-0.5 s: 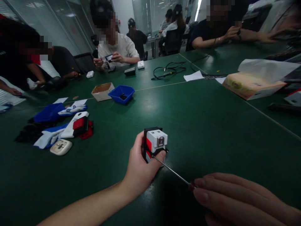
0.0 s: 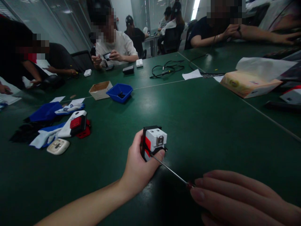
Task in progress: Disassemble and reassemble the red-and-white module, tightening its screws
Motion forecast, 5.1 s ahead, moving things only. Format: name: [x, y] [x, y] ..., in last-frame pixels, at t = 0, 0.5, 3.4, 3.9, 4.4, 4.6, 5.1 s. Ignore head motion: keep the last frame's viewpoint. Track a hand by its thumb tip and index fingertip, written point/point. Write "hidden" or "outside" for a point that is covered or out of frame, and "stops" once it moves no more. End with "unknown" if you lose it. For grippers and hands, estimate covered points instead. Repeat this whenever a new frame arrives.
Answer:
red-and-white module with black bracket: [154, 143] [155, 143] [160, 147] [160, 146] [158, 144] [153, 136] [156, 138]
long screwdriver with clear handle: hidden hidden [192, 189] [191, 181] [190, 174] [190, 171] [185, 180]
left hand: [163, 149]/[153, 132] [165, 150]/[154, 132] [168, 158]/[160, 133] [168, 156]/[160, 132] [165, 153]/[156, 131] [160, 145]/[149, 125] [161, 146]/[151, 125]

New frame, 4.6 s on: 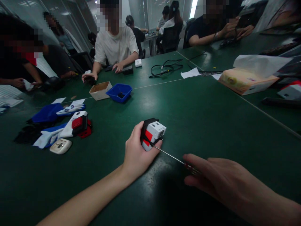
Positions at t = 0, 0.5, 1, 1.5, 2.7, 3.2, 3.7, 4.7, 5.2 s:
long screwdriver with clear handle: [187, 166] [183, 175] [181, 174] [180, 180] [180, 182] [178, 183] [179, 183] [180, 173] [181, 177]
right hand: [191, 178]/[182, 165] [175, 169]/[184, 194] [173, 181]/[183, 189] [174, 179]/[178, 202] [179, 202]/[179, 193] [176, 188]/[172, 197] [177, 193]/[178, 195] [178, 181]/[176, 188] [179, 185]/[176, 193]

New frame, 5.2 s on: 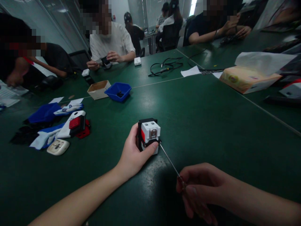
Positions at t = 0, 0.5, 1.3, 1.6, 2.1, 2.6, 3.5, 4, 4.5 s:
red-and-white module with black bracket: [149, 135] [148, 135] [149, 135] [154, 140] [156, 142] [157, 144] [160, 147] stops
long screwdriver with clear handle: [182, 180] [182, 181] [184, 180] [187, 187] [193, 187] [197, 189] [198, 191] [195, 191] [199, 192]
left hand: [157, 143]/[149, 126] [157, 142]/[147, 125] [157, 144]/[147, 124] [160, 152]/[152, 127] [162, 154]/[154, 127] unknown
right hand: [180, 188]/[176, 196] [181, 189]/[177, 197] [182, 186]/[176, 192] [178, 185]/[182, 197] [177, 178]/[183, 196] [178, 176]/[188, 188] [175, 176]/[184, 188] [178, 175]/[181, 194] [178, 176]/[182, 195]

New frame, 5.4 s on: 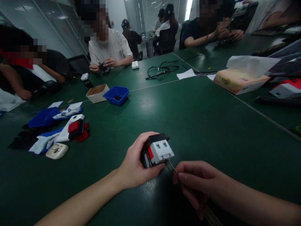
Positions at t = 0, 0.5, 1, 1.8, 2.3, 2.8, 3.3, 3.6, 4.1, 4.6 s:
red-and-white module with black bracket: [158, 150] [156, 147] [157, 148] [160, 153] [161, 156] [161, 156] [160, 156] [161, 156] stops
long screwdriver with clear handle: [191, 191] [190, 190] [190, 191] [191, 196] [192, 197] [190, 197] [191, 197] [191, 197] [189, 197] [188, 198]
left hand: [163, 165]/[160, 136] [162, 162]/[157, 134] [163, 164]/[158, 135] [165, 169]/[162, 138] [165, 173]/[162, 140] [165, 172]/[162, 140] [165, 173]/[163, 140] [165, 172]/[163, 139] [165, 173]/[163, 140] [165, 175]/[164, 142]
right hand: [174, 173]/[174, 184] [174, 174]/[174, 185] [173, 176]/[174, 187] [174, 177]/[175, 190] [171, 185]/[172, 182] [173, 177]/[177, 186] [172, 185]/[177, 188] [173, 178]/[174, 189] [173, 181]/[173, 191] [174, 185]/[171, 191]

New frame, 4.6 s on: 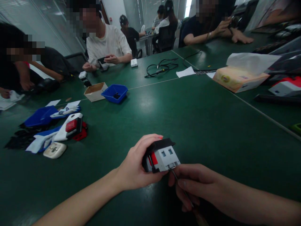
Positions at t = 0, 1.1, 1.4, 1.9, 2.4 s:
red-and-white module with black bracket: [161, 156] [163, 159] [162, 159] [163, 159] [147, 139]
left hand: [164, 173]/[163, 141] [164, 178]/[163, 142] [164, 178]/[164, 142] [165, 177]/[165, 142] [156, 149]/[147, 130]
right hand: [173, 183]/[170, 189] [170, 178]/[171, 189] [172, 180]/[173, 192] [170, 188]/[172, 193] [187, 161]/[183, 168]

